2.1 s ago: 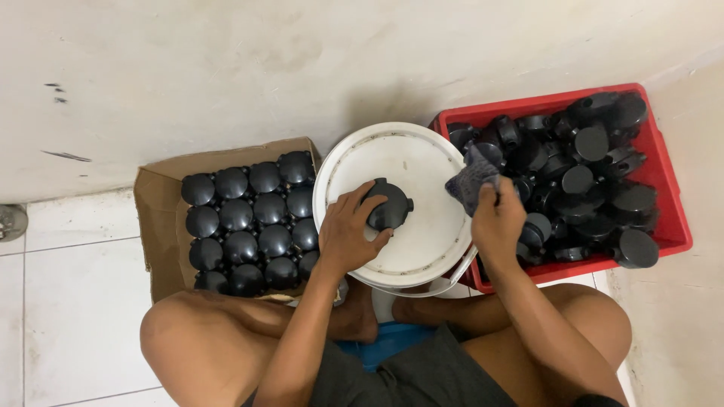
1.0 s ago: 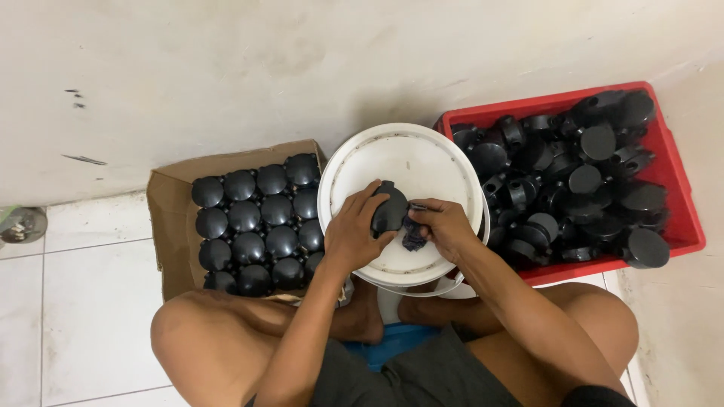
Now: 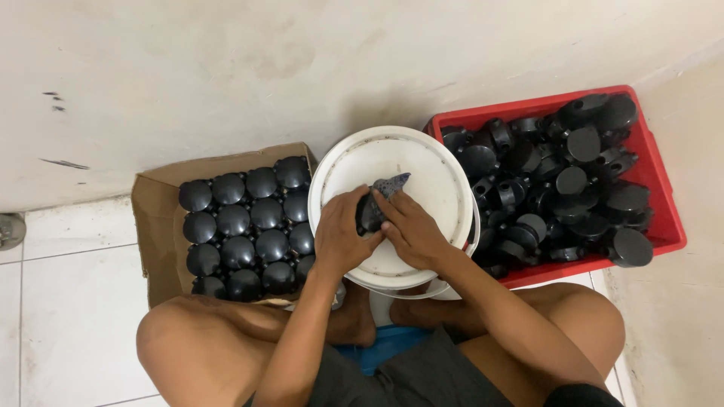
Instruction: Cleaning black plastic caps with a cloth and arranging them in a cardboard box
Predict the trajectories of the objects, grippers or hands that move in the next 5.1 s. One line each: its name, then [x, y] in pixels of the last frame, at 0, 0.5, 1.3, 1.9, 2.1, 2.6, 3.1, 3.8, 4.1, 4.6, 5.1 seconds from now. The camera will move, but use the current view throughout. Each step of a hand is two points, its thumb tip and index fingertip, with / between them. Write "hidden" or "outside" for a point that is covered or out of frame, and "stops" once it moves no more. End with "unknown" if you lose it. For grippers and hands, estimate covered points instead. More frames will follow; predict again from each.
blue patterned cloth: [387, 192] [408, 203] [431, 206] [416, 214] [426, 210] [391, 208] [403, 204] [429, 191] [397, 200] [398, 202] [394, 222]
left hand: [383, 230]/[365, 187] [377, 230]/[379, 199] [386, 234]/[382, 203] [390, 245]/[387, 202] [393, 241]/[392, 199] [391, 238]/[385, 202] [387, 229]/[373, 193] [388, 225]/[379, 194] [380, 228]/[380, 195] [377, 227]/[379, 194] [379, 219]/[370, 191]
right hand: [385, 221]/[375, 193] [391, 238]/[391, 202] [420, 223]/[423, 193] [405, 213]/[405, 197] [412, 205]/[419, 194] [375, 266]/[367, 229] [389, 255]/[389, 224] [421, 213]/[422, 205] [394, 244]/[391, 203] [382, 257]/[389, 204] [406, 211]/[400, 185]

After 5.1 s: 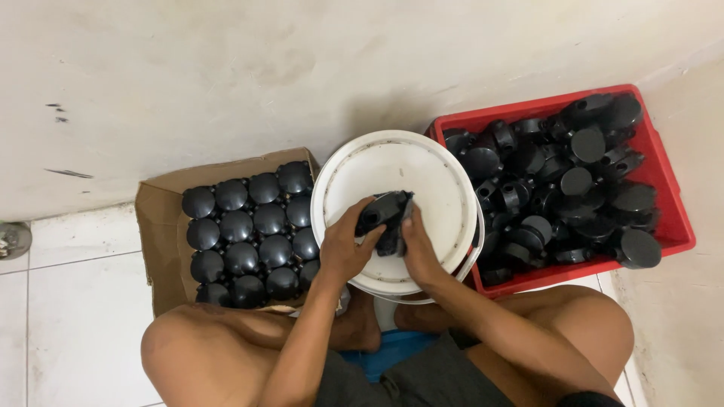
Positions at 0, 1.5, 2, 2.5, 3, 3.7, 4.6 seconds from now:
black plastic cap: [380, 213] [396, 236] [395, 228] [388, 220] [382, 226] [374, 232] [373, 216]
blue patterned cloth: [396, 230] [407, 236] [411, 228] [419, 217] [435, 221] [390, 224] [397, 217]
left hand: [381, 227]/[371, 199] [400, 256]/[388, 219] [393, 241]/[385, 212] [384, 234]/[376, 206] [379, 234]/[369, 207] [379, 236]/[381, 206] [377, 228]/[369, 199]
right hand: [408, 219]/[401, 192] [411, 203]/[382, 218] [422, 201]/[395, 204] [442, 191]/[410, 190] [431, 213]/[431, 202] [379, 249]/[380, 207] [400, 237]/[393, 217]

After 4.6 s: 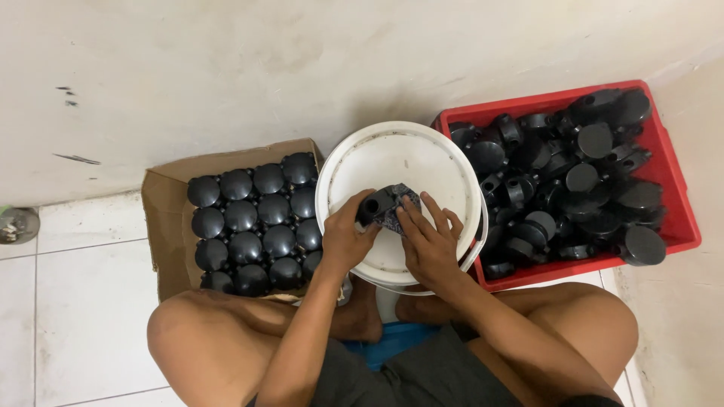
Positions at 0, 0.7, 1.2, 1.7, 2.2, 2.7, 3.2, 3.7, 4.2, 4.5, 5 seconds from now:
black plastic cap: [376, 207] [383, 204] [387, 201] [393, 201] [394, 203] [393, 205] [385, 208] [387, 207] [386, 204] [392, 202] [393, 202]
blue patterned cloth: [399, 208] [396, 200] [397, 203] [401, 217] [404, 218] [398, 210] [394, 200] [394, 195] [397, 190] [400, 223] [396, 212]
right hand: [402, 229]/[395, 209] [394, 235]/[392, 206] [385, 243]/[390, 205] [388, 259]/[388, 220] [379, 262]/[381, 219] [375, 258]/[374, 215] [374, 242]/[374, 202] [368, 239]/[374, 193] [375, 226]/[383, 183] [384, 257]/[389, 218] [372, 256]/[374, 215]

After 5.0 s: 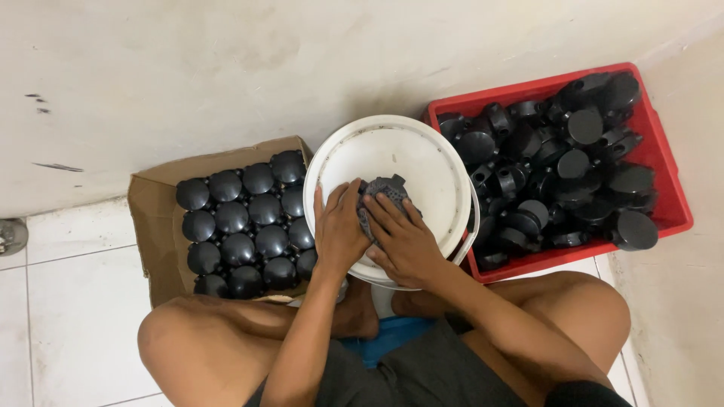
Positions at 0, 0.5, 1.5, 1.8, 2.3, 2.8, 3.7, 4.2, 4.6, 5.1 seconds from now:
black plastic cap: [381, 198] [380, 198] [383, 205] [386, 216] [381, 215] [382, 214] [284, 199] [253, 207] [288, 205] [290, 200]
blue patterned cloth: [385, 208] [384, 206] [444, 200] stops
left hand: [370, 216]/[357, 180] [380, 224]/[360, 180] [362, 219]/[383, 194] [379, 246]/[379, 198] [379, 243]/[373, 196] [377, 242]/[365, 193] [284, 230]/[241, 183] [261, 220]/[235, 205] [289, 213]/[273, 206] [291, 205]/[275, 202]
right hand: [362, 254]/[362, 212] [391, 222]/[395, 188] [383, 215]/[399, 181] [381, 234]/[402, 195] [396, 240]/[407, 202] [399, 234]/[410, 205] [303, 223]/[326, 193] [261, 230]/[278, 213] [289, 221]/[312, 213] [292, 213]/[312, 210]

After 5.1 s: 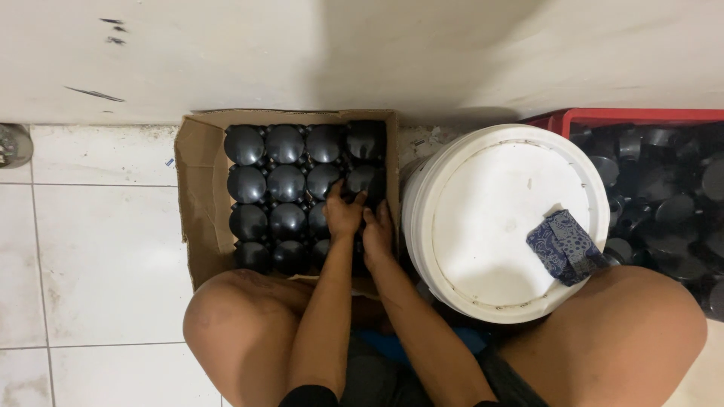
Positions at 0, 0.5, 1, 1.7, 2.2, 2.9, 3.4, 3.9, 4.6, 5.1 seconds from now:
black plastic cap: [603, 258] [603, 258] [603, 258] [603, 258] [603, 258] [603, 258] [603, 258] [598, 266] [626, 262] [720, 253]
left hand: [364, 190]/[342, 178] [360, 193]/[345, 186] [353, 195]/[345, 189] [356, 208]/[348, 201] [369, 231]/[367, 213] [723, 342]/outside outside/[717, 255] [647, 268]/[631, 246] [678, 270]/[674, 249] outside
right hand: [368, 202]/[384, 199] [367, 208]/[376, 200] [368, 207]/[375, 197] [363, 221]/[370, 206] [371, 269]/[376, 233] outside outside [636, 283]/[634, 272] [672, 284]/[674, 276] outside

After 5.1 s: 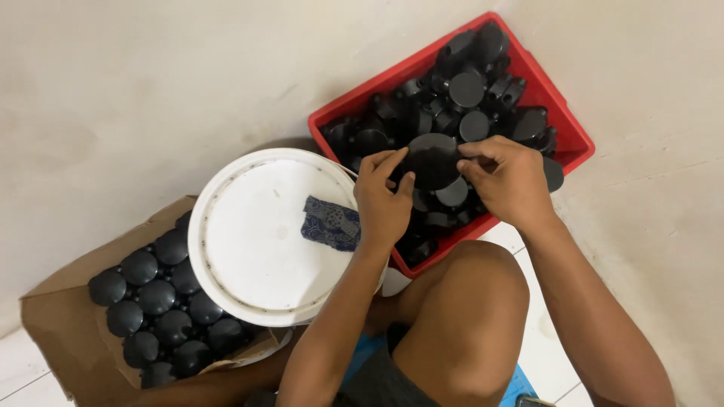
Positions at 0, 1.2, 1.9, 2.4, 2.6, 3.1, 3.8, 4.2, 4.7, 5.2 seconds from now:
blue patterned cloth: [331, 224] [327, 221] [339, 212] [319, 204] [257, 260] [270, 240] [273, 252] [266, 240] [272, 238] [290, 248]
black plastic cap: [432, 161] [267, 250] [270, 252] [270, 250] [262, 257] [266, 254] stops
left hand: [408, 171]/[403, 147] [255, 269]/[225, 242] [247, 265]/[229, 251] [261, 270]/[227, 245] [257, 285]/[215, 241] [258, 283]/[209, 238] [258, 281]/[209, 238] [253, 284]/[211, 238] [260, 282]/[211, 238] [263, 286]/[211, 236]
right hand: [464, 164]/[460, 148] [329, 226]/[327, 220] [346, 232]/[346, 218] [318, 214]/[319, 219] [244, 307]/[245, 299] [244, 294]/[231, 256] [252, 324]/[240, 280] [237, 306]/[227, 264] [249, 284]/[239, 247] [265, 296]/[262, 255]

